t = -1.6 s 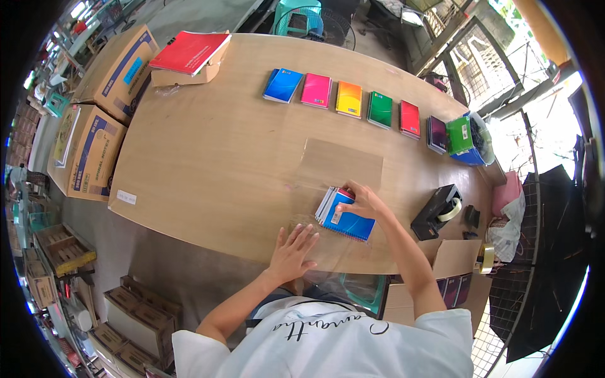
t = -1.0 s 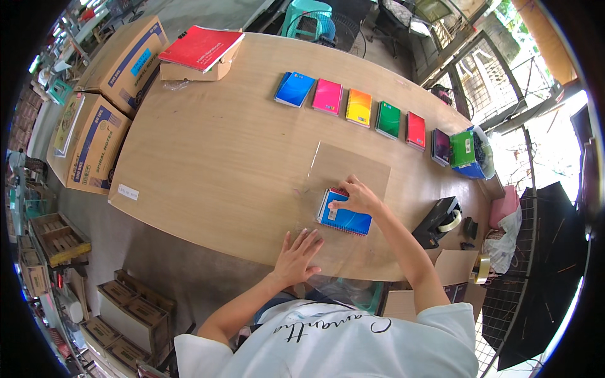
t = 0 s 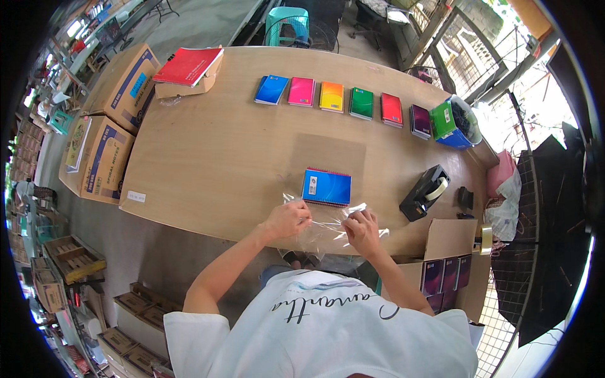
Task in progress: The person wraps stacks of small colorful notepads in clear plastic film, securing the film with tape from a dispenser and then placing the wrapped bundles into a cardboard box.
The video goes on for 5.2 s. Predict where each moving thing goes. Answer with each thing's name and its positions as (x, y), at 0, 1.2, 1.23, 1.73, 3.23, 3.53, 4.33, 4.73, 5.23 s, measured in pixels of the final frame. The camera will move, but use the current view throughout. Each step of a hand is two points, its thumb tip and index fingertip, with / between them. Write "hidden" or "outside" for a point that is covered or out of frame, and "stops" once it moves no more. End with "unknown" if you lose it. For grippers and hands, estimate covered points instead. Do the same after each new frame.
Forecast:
clear plastic film sheet: (329, 208) (323, 205) (322, 205) (328, 194) (325, 178) (325, 180) (323, 186) stops
left hand: (309, 228)/(307, 219) (308, 234)/(307, 231) (308, 234)/(307, 231) (311, 206)/(309, 199) (332, 227)/(337, 199) (331, 226)/(337, 198) (337, 219)/(339, 190) (337, 221)/(338, 191) (340, 218)/(329, 188)
right hand: (346, 226)/(345, 225) (321, 201)/(316, 174) (321, 200)/(316, 174) (344, 221)/(347, 218) (342, 154)/(343, 153) (345, 151)/(344, 149) (335, 175)/(331, 174) (332, 178)/(327, 177) (330, 186)/(327, 185)

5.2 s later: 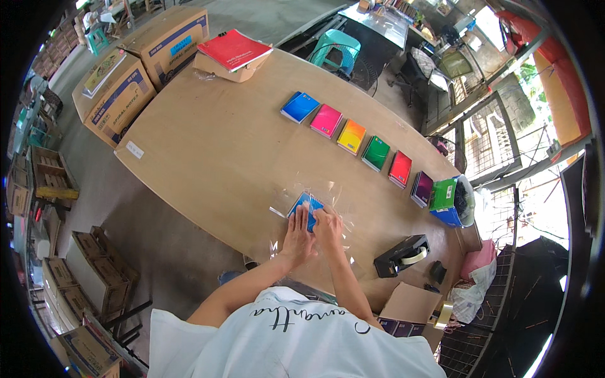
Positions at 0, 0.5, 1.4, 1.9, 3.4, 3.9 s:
stack of small spiral notepads with blue top cover: (309, 212) (311, 209) (317, 215) (315, 213) (315, 212) (318, 228)
clear plastic film sheet: (311, 213) (313, 209) (317, 216) (318, 215) (315, 212) (318, 228)
left hand: (316, 250)/(316, 219) (317, 239)/(313, 206) (299, 221)/(308, 212) (297, 221)/(307, 211) (298, 231)/(301, 228) (301, 245)/(297, 209)
right hand: (319, 218)/(316, 216) (315, 217)/(313, 216) (341, 230)/(341, 217) (404, 268)/(401, 269) (317, 206)/(338, 181) (309, 243)/(339, 222)

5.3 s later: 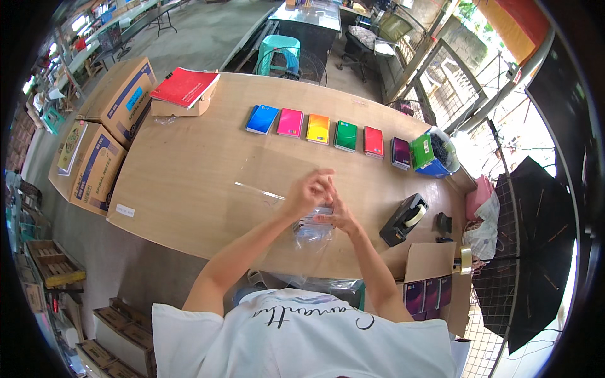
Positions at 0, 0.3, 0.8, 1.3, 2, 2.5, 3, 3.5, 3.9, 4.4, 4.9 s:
stack of small spiral notepads with blue top cover: (317, 220) (319, 217) (319, 215) (318, 218) (318, 219) (321, 221) (319, 221) (330, 221) (312, 229) stops
clear plastic film sheet: (315, 225) (319, 220) (319, 218) (317, 220) (319, 221) (320, 223) (319, 222) (332, 222) (312, 229) stops
left hand: (327, 201)/(322, 171) (317, 233)/(316, 220) (321, 222)/(311, 193) (316, 225)/(312, 200) (315, 224)/(315, 222) (316, 225)/(316, 224) (313, 224)/(314, 210) (320, 230)/(315, 190) (301, 228)/(312, 207) (309, 239)/(308, 198) (299, 219)/(281, 185)
right hand: (314, 217)/(331, 176) (316, 217)/(330, 177) (324, 224)/(337, 191) (322, 215)/(321, 193) (410, 230)/(407, 235) (386, 237)/(382, 239) (322, 225)/(322, 238) (323, 234)/(314, 224) (328, 246)/(335, 217) (322, 250)/(335, 214) (335, 219)/(344, 196)

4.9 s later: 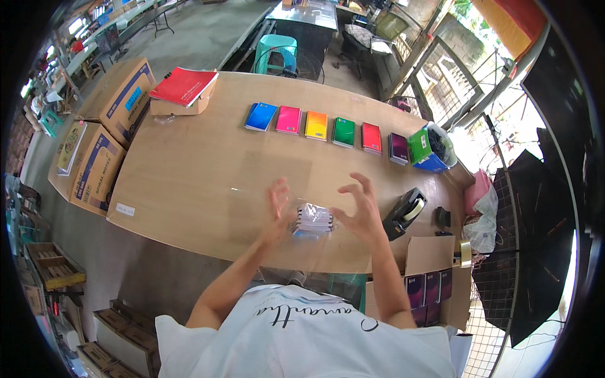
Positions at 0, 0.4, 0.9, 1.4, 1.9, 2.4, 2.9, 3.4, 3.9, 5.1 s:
stack of small spiral notepads with blue top cover: (314, 220) (314, 220) (317, 221) (315, 221) (318, 217) (317, 218) (316, 220) (316, 212) (313, 205) (310, 205)
clear plastic film sheet: (314, 220) (314, 220) (317, 221) (317, 221) (318, 217) (317, 218) (316, 220) (316, 212) (313, 205) (310, 205)
left hand: (300, 214)/(281, 180) (298, 234)/(288, 209) (297, 240)/(320, 224) (297, 240)/(318, 225) (318, 227)/(315, 217) (320, 215)/(309, 196) (315, 214)/(310, 204) (307, 209)/(308, 211) (307, 207)/(309, 208) (305, 218)/(305, 179)
right hand: (335, 213)/(344, 190) (333, 225)/(333, 216) (343, 228)/(337, 219) (319, 214)/(312, 200) (320, 212)/(318, 189) (343, 187)/(341, 180) (325, 227)/(322, 223) (410, 224)/(408, 229) (387, 235)/(383, 237) (322, 218)/(325, 222)

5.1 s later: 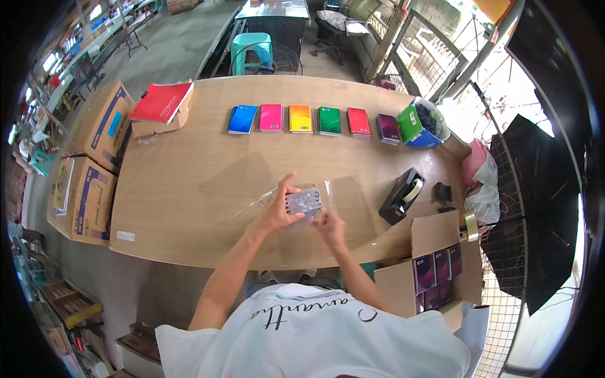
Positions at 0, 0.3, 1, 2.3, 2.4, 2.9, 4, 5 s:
stack of small spiral notepads with blue top cover: (303, 203) (302, 221) (418, 309) hidden hidden hidden hidden hidden
clear plastic film sheet: (303, 203) (302, 221) (418, 309) hidden hidden hidden hidden hidden
blue spiral notepad: (242, 119) (242, 119) (242, 119) (242, 119) (242, 119) (246, 116) (279, 165) (309, 165)
pink spiral notepad: (271, 117) (271, 117) (271, 117) (271, 117) (271, 117) (271, 117) (260, 160) (292, 153)
yellow-orange spiral notepad: (301, 118) (301, 118) (301, 118) (301, 118) (301, 118) (301, 118) (301, 118) (294, 178)
left hand: (301, 217)/(295, 178) (300, 243)/(290, 216) (295, 258)/(299, 238) (251, 135)/(241, 130) (244, 122)/(231, 119) (244, 121)/(230, 115) (261, 161)/(268, 161) (289, 164)/(298, 165)
right hand: (319, 212)/(323, 216) (316, 212)/(312, 214) (424, 312)/(425, 302) (299, 187)/(296, 176) (272, 186)/(272, 177) (269, 119)/(266, 118) (285, 131)/(286, 125) (326, 131)/(323, 128)

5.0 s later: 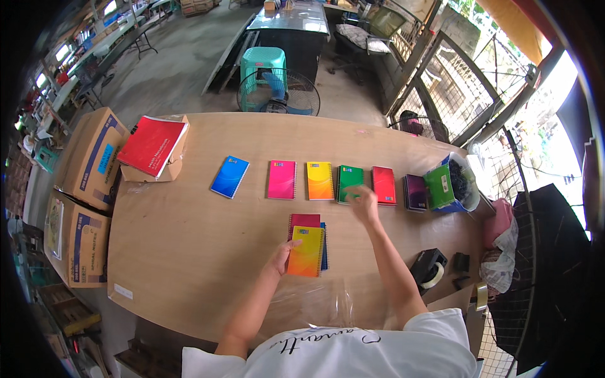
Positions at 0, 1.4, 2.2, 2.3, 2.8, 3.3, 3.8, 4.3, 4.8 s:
blue spiral notepad: (323, 248) (340, 258) (343, 246) (346, 245) hidden hidden hidden hidden (377, 352)
pink spiral notepad: (304, 221) (312, 222) (312, 219) (312, 219) (312, 218) (318, 216) (317, 215) hidden hidden
yellow-orange spiral notepad: (304, 251) (316, 274) (323, 261) (326, 261) hidden hidden hidden hidden hidden
green spiral notepad: (351, 182) (322, 246) (320, 231) (320, 230) (307, 223) (313, 221) (313, 221) hidden hidden
red spiral notepad: (384, 184) (384, 184) (366, 206) (349, 207) (317, 253) (323, 251) (323, 251) (321, 284) hidden
purple spiral notepad: (415, 192) (415, 192) (415, 192) (415, 192) (413, 192) (412, 193) (417, 192) (346, 290) hidden
left hand: (301, 240)/(310, 238) (309, 241)/(320, 241) (311, 229)/(316, 225) (309, 229)/(315, 224) (311, 242)/(314, 238) (318, 241)/(319, 234) (319, 241)/(317, 232) (331, 269)/(340, 259) (354, 362)/(384, 362)
right hand: (347, 201)/(344, 196) (379, 187)/(384, 187) (377, 198)/(375, 192) (360, 207)/(362, 203) (420, 195)/(424, 197) (413, 195)/(419, 197) (414, 192)/(416, 194) (350, 280)/(328, 263) (379, 325)/(357, 320)

